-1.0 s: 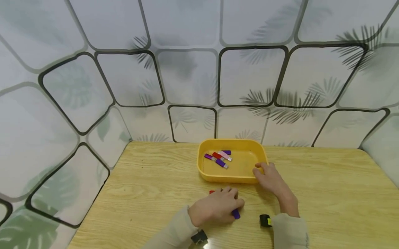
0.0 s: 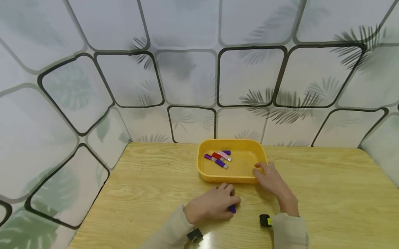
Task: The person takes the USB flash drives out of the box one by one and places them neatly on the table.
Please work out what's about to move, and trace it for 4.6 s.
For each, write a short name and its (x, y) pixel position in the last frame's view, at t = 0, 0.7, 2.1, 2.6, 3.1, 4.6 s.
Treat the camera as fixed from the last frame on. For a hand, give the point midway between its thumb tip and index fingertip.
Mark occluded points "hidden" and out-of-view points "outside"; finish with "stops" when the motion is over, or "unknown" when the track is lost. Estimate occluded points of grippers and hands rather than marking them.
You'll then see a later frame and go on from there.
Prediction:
left hand: (235, 210) (233, 208) (221, 200) (225, 196) (216, 166) (221, 170)
right hand: (254, 168) (254, 167) (254, 168) (254, 168) (254, 167) (263, 163)

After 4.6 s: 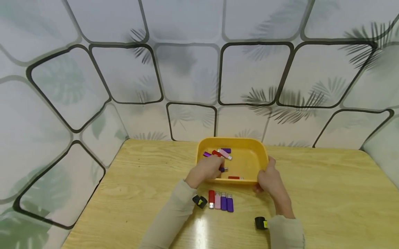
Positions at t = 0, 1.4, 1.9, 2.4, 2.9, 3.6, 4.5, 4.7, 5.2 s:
purple USB flash drive: (223, 169) (242, 212) (249, 225) (250, 222) (250, 219) (249, 214) hidden hidden hidden
left hand: (220, 170) (243, 211) (251, 216) (254, 222) (249, 214) (253, 213) (245, 209) (242, 207) (240, 203)

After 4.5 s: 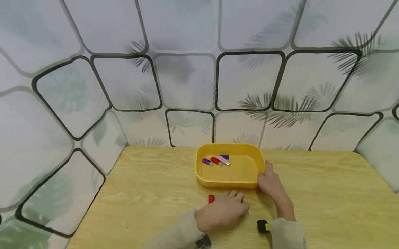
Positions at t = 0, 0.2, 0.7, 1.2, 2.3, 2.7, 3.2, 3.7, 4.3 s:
red USB flash drive: (216, 161) (216, 161) (216, 161) (216, 161) (216, 161) (216, 161) (212, 158) (215, 166) (220, 175)
left hand: (244, 212) (242, 210) (239, 207) (238, 209) (229, 168) (224, 165) (218, 162) (219, 166) (219, 173)

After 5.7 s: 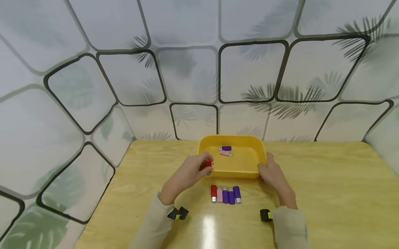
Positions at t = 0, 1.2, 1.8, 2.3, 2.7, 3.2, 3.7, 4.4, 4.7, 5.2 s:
red USB flash drive: (208, 164) (209, 223) (209, 217) (209, 211) (211, 209) (212, 204) (211, 209) stops
left hand: (212, 166) (213, 219) (212, 223) (211, 222) (212, 218) (215, 212) (221, 180) (228, 163) (222, 160) (218, 161)

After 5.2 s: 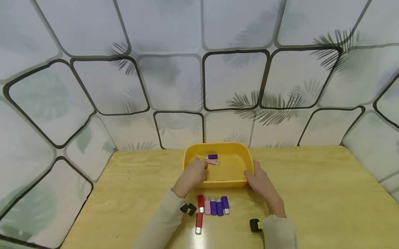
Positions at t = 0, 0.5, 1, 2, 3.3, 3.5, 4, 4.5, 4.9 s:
metallic violet USB flash drive: hidden hidden hidden hidden (199, 197) (204, 204) (212, 227) (214, 233) (215, 237)
left hand: (205, 171) (201, 172) (200, 173) (204, 153) (205, 196) (210, 206) (214, 227) (214, 234) (216, 235)

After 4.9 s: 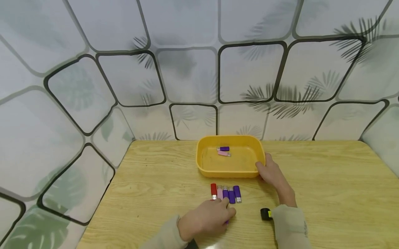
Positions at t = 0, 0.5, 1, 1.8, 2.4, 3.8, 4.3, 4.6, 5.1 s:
metallic violet USB flash drive: (227, 222) hidden hidden hidden (218, 214) (217, 209) stops
left hand: (228, 221) (228, 218) (225, 211) (220, 206) (219, 208) (237, 173) (231, 175) (231, 175) (226, 176)

